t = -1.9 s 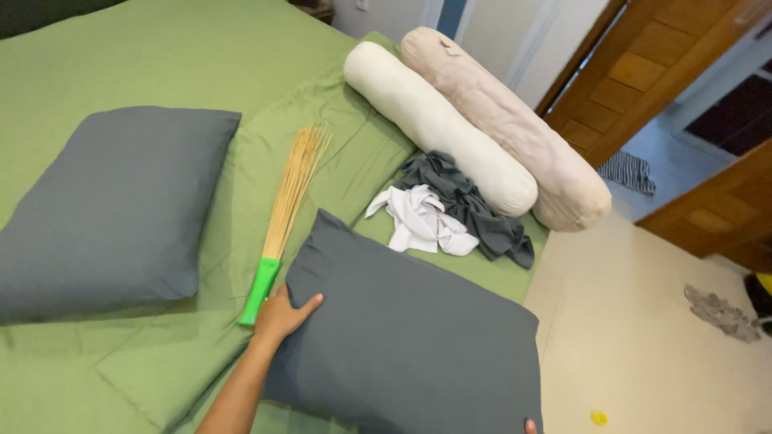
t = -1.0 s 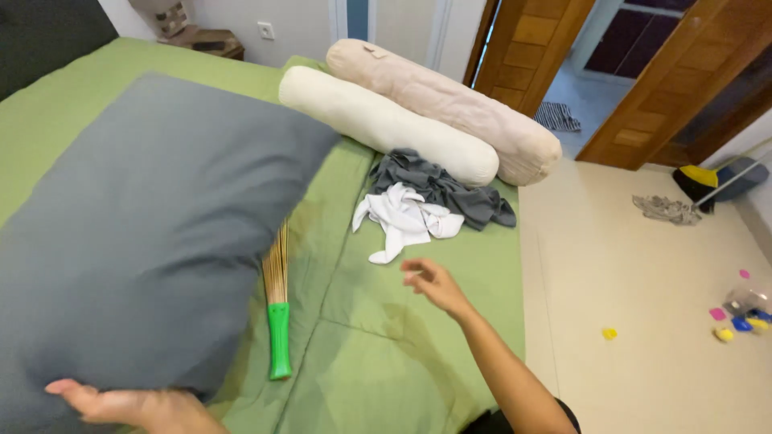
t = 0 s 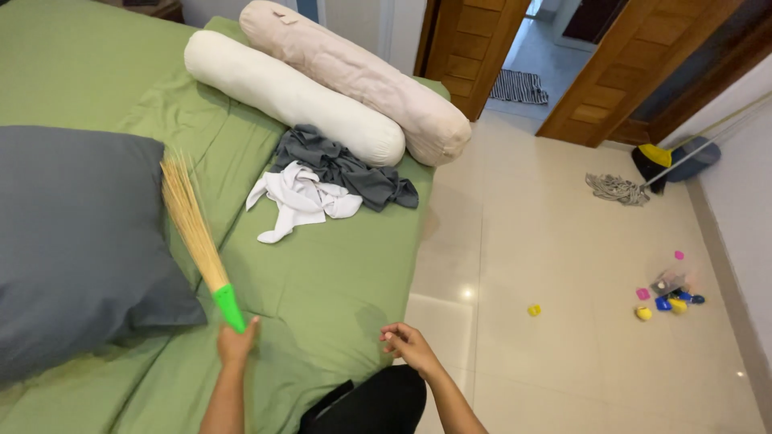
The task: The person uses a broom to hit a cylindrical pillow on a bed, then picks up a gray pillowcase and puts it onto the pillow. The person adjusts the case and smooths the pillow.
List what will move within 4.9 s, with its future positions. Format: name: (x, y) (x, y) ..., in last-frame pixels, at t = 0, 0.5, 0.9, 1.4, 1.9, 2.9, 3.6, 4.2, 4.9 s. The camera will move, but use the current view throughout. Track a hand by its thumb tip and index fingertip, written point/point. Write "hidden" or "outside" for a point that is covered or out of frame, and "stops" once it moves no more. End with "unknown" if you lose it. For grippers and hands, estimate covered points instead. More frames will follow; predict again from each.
stick broom with green handle: (201, 247) (427, 166) (424, 105) (341, 104) (260, 79) (386, 136) (164, 244) (325, 259) (497, 308)
white cylindrical bolster pillow: (296, 100) (296, 100) (296, 100) (318, 120) (300, 139) (280, 210) (282, 240) (294, 259) (312, 277)
left hand: (257, 319)/(229, 322) (426, 303)/(403, 277) (373, 245)/(360, 217) (348, 271)/(324, 232) (326, 257)/(301, 226) (167, 250)/(189, 226) (142, 249)/(112, 225) (246, 188)/(238, 179) (329, 279)/(322, 265)
right hand: (387, 335)/(383, 333) (404, 264)/(398, 251) (416, 194)/(429, 189) (375, 167)/(389, 146) (355, 157)/(356, 135) (451, 227)/(462, 202) (299, 327)/(304, 302) (391, 344)/(398, 335) (497, 364)/(487, 369)

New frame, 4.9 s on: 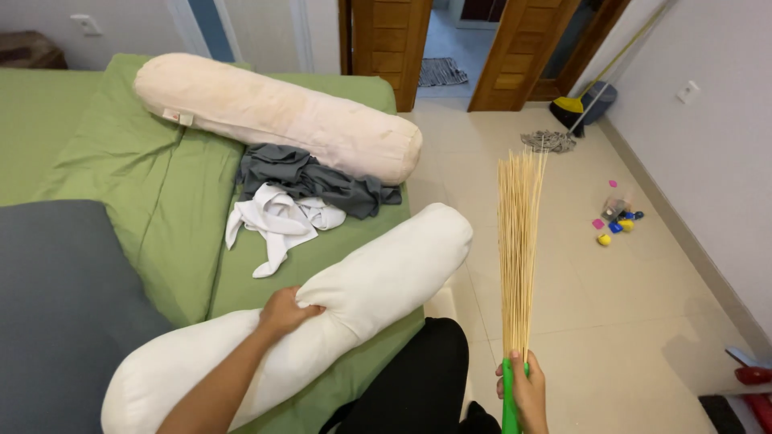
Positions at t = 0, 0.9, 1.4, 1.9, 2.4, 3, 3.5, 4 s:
stick broom with green handle: (517, 301) (272, 313) (272, 246) (382, 144) (456, 168) (434, 187) (518, 259) (539, 289)
white cylindrical bolster pillow: (308, 319) (322, 178) (320, 193) (315, 206) (325, 197) (343, 230) (348, 269) (351, 264)
left hand: (325, 315)/(311, 302) (263, 320)/(205, 296) (263, 318)/(206, 300) (265, 321)/(207, 306) (270, 312)/(216, 295) (265, 321)/(237, 313) (304, 313)/(264, 284) (309, 312)/(266, 283)
right hand: (517, 351)/(508, 359) (369, 318)/(354, 305) (364, 268)/(365, 257) (416, 216)/(419, 210) (454, 218)/(459, 218) (431, 260)/(432, 264) (513, 310)/(512, 319) (529, 309)/(529, 318)

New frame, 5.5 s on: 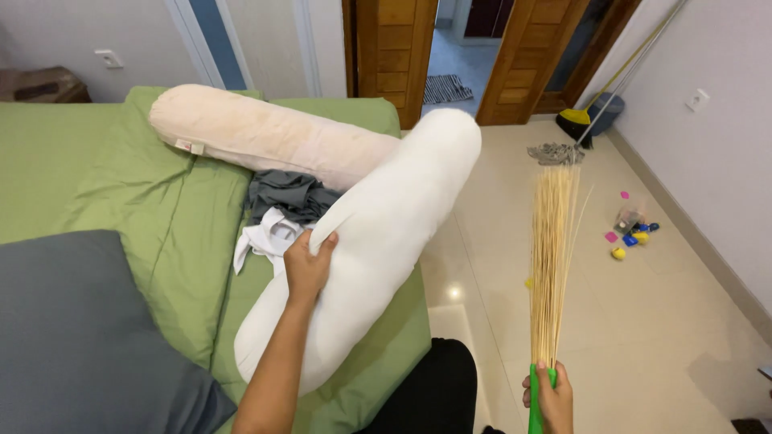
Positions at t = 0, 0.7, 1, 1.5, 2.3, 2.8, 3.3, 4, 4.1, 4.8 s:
stick broom with green handle: (549, 307) (478, 223) (560, 98) (465, 131) (343, 326) (349, 245) (363, 210) (435, 177) (483, 169) (425, 186)
white cylindrical bolster pillow: (368, 247) (335, 218) (334, 218) (331, 215) (330, 202) (327, 211) (335, 215) (339, 217) (338, 228) (338, 231)
left hand: (336, 233)/(330, 233) (352, 309)/(310, 270) (349, 330)/(305, 291) (342, 350)/(291, 313) (334, 364)/(280, 342) (284, 301)/(286, 297) (316, 301)/(306, 295) (298, 323)/(264, 293) (299, 324)/(264, 294) (303, 327)/(267, 294)
right hand: (540, 360)/(536, 362) (482, 294)/(497, 257) (459, 178)/(506, 160) (434, 224)/(456, 192) (441, 393)/(424, 358) (385, 318)/(392, 277) (393, 283)/(400, 250) (475, 232)/(485, 235) (488, 213)/(494, 219) (456, 268)/(458, 268)

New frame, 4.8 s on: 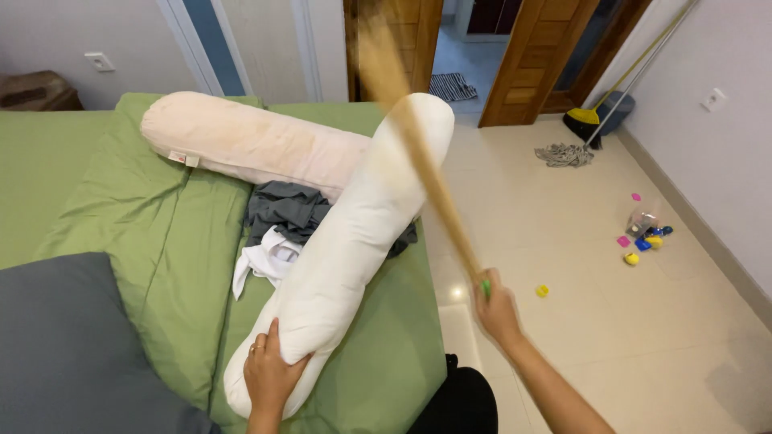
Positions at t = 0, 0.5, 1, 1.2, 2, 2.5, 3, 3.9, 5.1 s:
stick broom with green handle: (439, 199) (498, 180) (531, 184) (544, 171) (366, 231) (351, 248) (338, 270) (360, 225) (414, 279)
white cylindrical bolster pillow: (347, 247) (358, 247) (379, 260) (354, 243) (309, 222) (316, 221) (313, 229) (354, 237) (381, 247)
left hand: (313, 351)/(274, 316) (320, 284)/(295, 300) (347, 295)/(325, 293) (319, 279)/(294, 280) (282, 380)/(215, 370) (278, 379)/(218, 365) (279, 382)/(219, 369) (334, 350)/(276, 329) (351, 316)/(311, 299)
right hand: (472, 286)/(474, 286) (506, 256)/(512, 253) (538, 243)/(546, 239) (541, 243)/(541, 237) (422, 249)/(424, 247) (416, 256)/(420, 255) (407, 270)/(411, 267) (436, 262)/(442, 261) (476, 274)/(491, 272)

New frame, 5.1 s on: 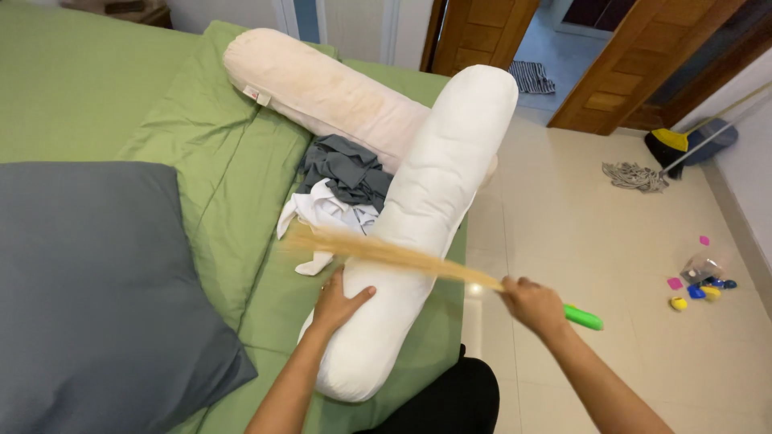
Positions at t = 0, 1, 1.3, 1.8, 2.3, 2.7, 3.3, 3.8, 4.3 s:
stick broom with green handle: (440, 269) (631, 202) (622, 243) (374, 190) (253, 243) stops
white cylindrical bolster pillow: (416, 229) (439, 240) (440, 244) (432, 235) (449, 247) (513, 286) (391, 383) (388, 370) (388, 370)
gray pillowcase: (350, 175) (350, 175) (350, 175) (350, 175) (350, 175) (350, 175) (350, 175) (372, 180) (361, 171)
left hand: (372, 289)/(338, 263) (395, 312)/(372, 299) (393, 311)/(371, 296) (387, 313)/(365, 303) (412, 324)/(397, 310) (499, 407)/(504, 382) (335, 245)/(332, 248) (357, 252)/(354, 251) (348, 220)/(360, 227)
right hand: (507, 281)/(523, 283) (597, 256)/(601, 255) (549, 283)/(558, 283) (378, 255)/(380, 240) (478, 237)/(502, 228) (503, 247)/(531, 202) (421, 384)/(405, 351) (422, 234)/(438, 212) (377, 245)/(383, 238)

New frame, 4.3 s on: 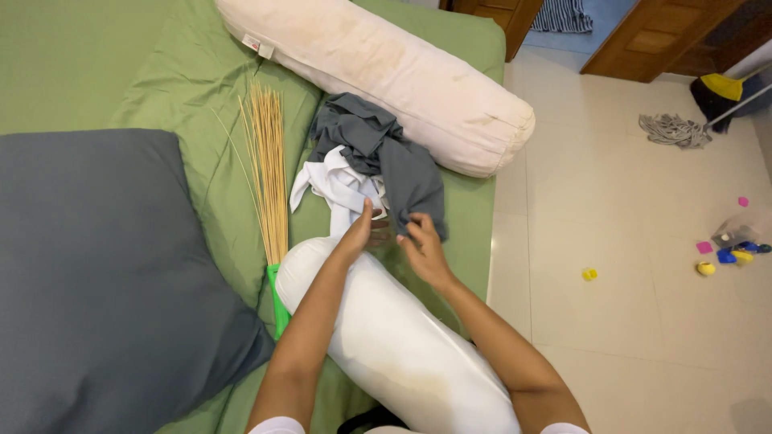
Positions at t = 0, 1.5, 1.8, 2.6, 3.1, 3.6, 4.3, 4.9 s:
gray pillowcase: (401, 171) (325, 237) (330, 220) (343, 264) (538, 341) (469, 205) (344, 223) (338, 194)
left hand: (370, 204)/(382, 210) (406, 271)/(402, 264) (387, 244)/(390, 249) (454, 298)/(454, 286) (415, 292)/(421, 271) (323, 120)/(297, 75) (346, 225)/(353, 217) (324, 141)/(302, 162)
right hand: (404, 236)/(410, 228) (415, 298)/(409, 280) (416, 284)/(432, 254) (436, 290)/(463, 249) (656, 297)/(643, 264) (574, 280)/(599, 250) (452, 247)/(455, 230) (362, 274)/(375, 264)

